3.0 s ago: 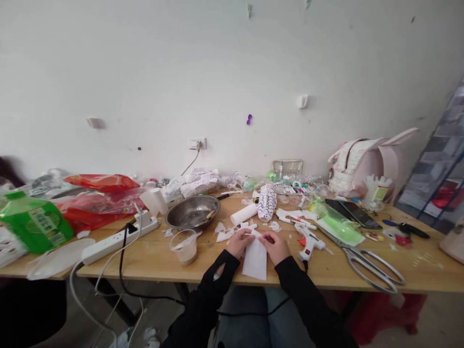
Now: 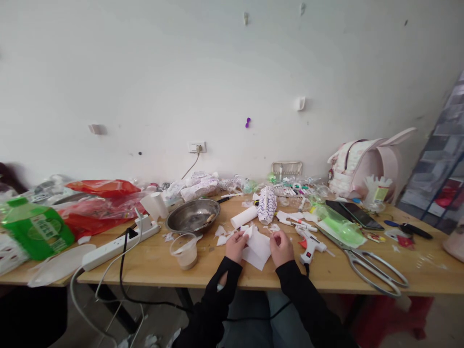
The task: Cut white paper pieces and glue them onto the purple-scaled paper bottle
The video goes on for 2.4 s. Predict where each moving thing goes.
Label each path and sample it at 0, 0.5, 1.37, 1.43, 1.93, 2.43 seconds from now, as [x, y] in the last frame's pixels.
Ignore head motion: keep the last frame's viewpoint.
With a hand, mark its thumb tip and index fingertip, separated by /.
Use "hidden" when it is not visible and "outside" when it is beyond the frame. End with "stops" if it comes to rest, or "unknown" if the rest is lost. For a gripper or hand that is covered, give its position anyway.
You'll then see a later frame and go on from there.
left hand: [252, 233]/[249, 233] [254, 234]/[250, 236] [259, 239]/[258, 239] stops
right hand: [273, 235]/[273, 240] [270, 234]/[267, 234] [261, 236]/[258, 238] [261, 237]/[258, 238] [257, 240]/[257, 243] [254, 242]/[257, 247]

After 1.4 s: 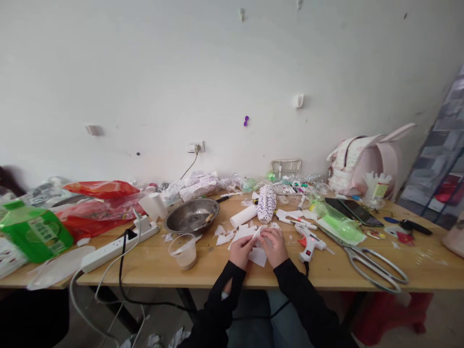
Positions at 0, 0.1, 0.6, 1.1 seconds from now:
right hand: [260, 235]/[258, 237] [260, 236]/[257, 237] [256, 239]/[256, 242] [254, 241]/[256, 246]

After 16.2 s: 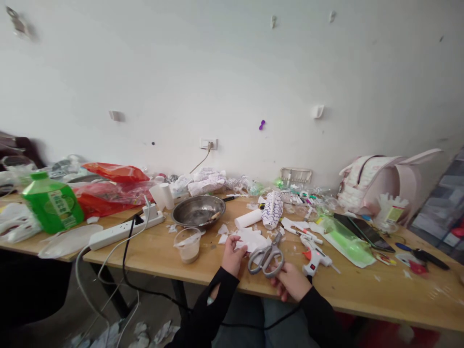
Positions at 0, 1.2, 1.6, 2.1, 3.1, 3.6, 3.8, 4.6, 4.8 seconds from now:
small white paper piece: [241, 246] [253, 247] [252, 250] [252, 251] [252, 248] [257, 253] stops
left hand: [249, 245]/[238, 241] [257, 251]/[249, 244] [254, 250]/[246, 246] [257, 251]/[247, 247] [259, 254]/[249, 241] [260, 250]/[254, 259] [259, 249]/[250, 259] stops
right hand: [269, 271]/[271, 275] [257, 250]/[257, 258] [259, 248]/[257, 255] [255, 251]/[258, 251] [257, 251]/[258, 252] [260, 249]/[262, 253] [258, 250]/[261, 254] [256, 253]/[259, 256] [256, 253]/[259, 255]

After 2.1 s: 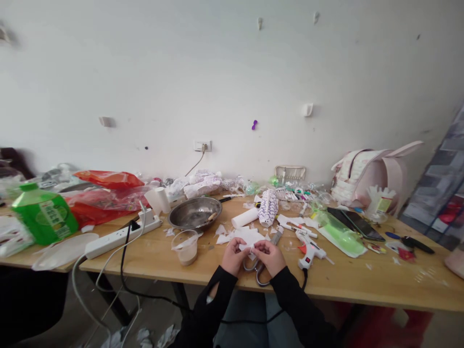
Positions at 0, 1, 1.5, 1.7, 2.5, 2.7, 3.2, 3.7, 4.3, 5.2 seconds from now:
left hand: [253, 248]/[244, 245] [255, 251]/[246, 239] [256, 247]/[251, 256] [255, 246]/[248, 257] [253, 245]/[245, 255] [253, 245]/[246, 255] [255, 245]/[253, 256] [253, 244]/[246, 257] [254, 245]/[249, 259] [257, 249]/[251, 258]

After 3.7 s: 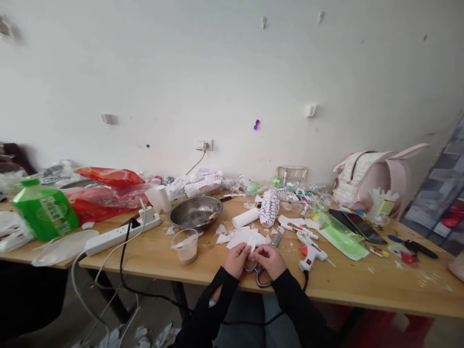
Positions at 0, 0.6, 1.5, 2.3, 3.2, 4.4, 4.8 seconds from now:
left hand: [254, 245]/[247, 258] [255, 246]/[249, 259] [257, 249]/[251, 259] [255, 251]/[254, 259] [259, 260]/[253, 269] [254, 253]/[248, 261] [254, 251]/[254, 258]

